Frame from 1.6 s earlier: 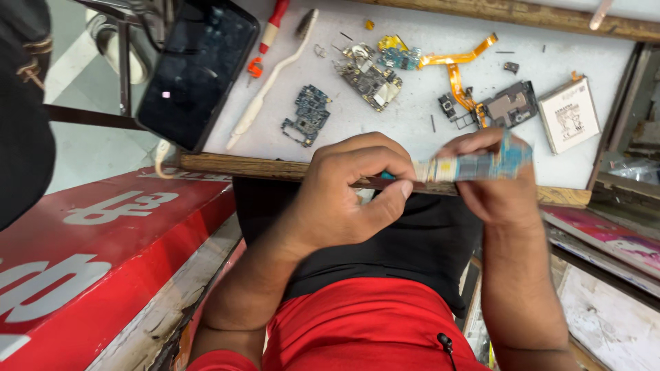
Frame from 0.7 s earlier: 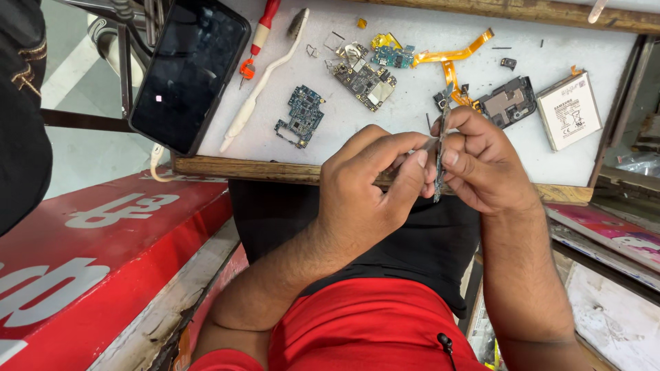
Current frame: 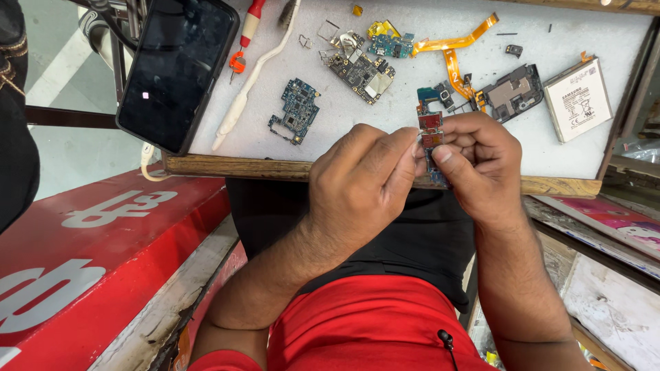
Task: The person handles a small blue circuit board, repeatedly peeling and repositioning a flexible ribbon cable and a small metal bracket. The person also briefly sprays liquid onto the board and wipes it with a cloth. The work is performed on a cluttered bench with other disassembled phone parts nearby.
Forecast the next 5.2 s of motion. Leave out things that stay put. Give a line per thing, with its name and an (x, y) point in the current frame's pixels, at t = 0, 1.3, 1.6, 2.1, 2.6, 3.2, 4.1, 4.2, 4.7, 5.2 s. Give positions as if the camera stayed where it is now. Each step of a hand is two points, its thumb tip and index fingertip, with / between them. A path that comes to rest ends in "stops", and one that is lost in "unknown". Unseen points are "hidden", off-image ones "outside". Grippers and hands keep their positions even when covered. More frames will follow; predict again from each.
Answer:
narrow blue circuit board with metal shields: (431, 136) (435, 160) (429, 156) (427, 162) (430, 162) (435, 160) (451, 154) (449, 154) (443, 160) (445, 166)
small thin metal blade: (420, 137) (420, 162) (415, 157) (415, 162) (419, 161) (422, 161) hidden hidden hidden (430, 169)
left hand: (414, 148)/(411, 129) (411, 165)/(412, 164) (405, 164)/(402, 160) (407, 166)/(405, 163) (408, 163)/(406, 170) (414, 162)/(413, 166) (415, 174)/(422, 154) (414, 175)/(422, 155) (416, 174)/(414, 162) (421, 168)/(415, 174)
right hand: (441, 150)/(437, 130) (435, 164)/(438, 156) (423, 162)/(426, 144) (419, 167)/(423, 152) (422, 165)/(426, 152) (424, 164)/(431, 152) (441, 166)/(443, 142) (439, 166)/(443, 143) (435, 165)/(437, 144) (436, 171)/(438, 152)

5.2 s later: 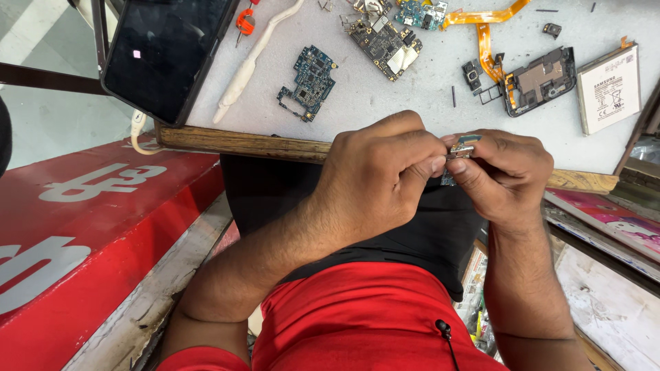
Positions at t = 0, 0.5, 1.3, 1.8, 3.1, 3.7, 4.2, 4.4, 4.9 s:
narrow blue circuit board with metal shields: (459, 154) (463, 151) (477, 143) (464, 149) (447, 139) (456, 144) (462, 140) stops
left hand: (440, 154)/(432, 160) (443, 151)/(436, 161) (452, 157)/(452, 148) (437, 167)/(449, 151) (431, 148)/(426, 145) (435, 146)/(431, 143) (437, 155)/(440, 141) stops
right hand: (449, 158)/(452, 138) (455, 155)/(456, 134) (467, 151)/(465, 131) (457, 160)/(471, 143) (448, 143)/(455, 134) (454, 154)/(463, 135) (462, 149)/(469, 130) stops

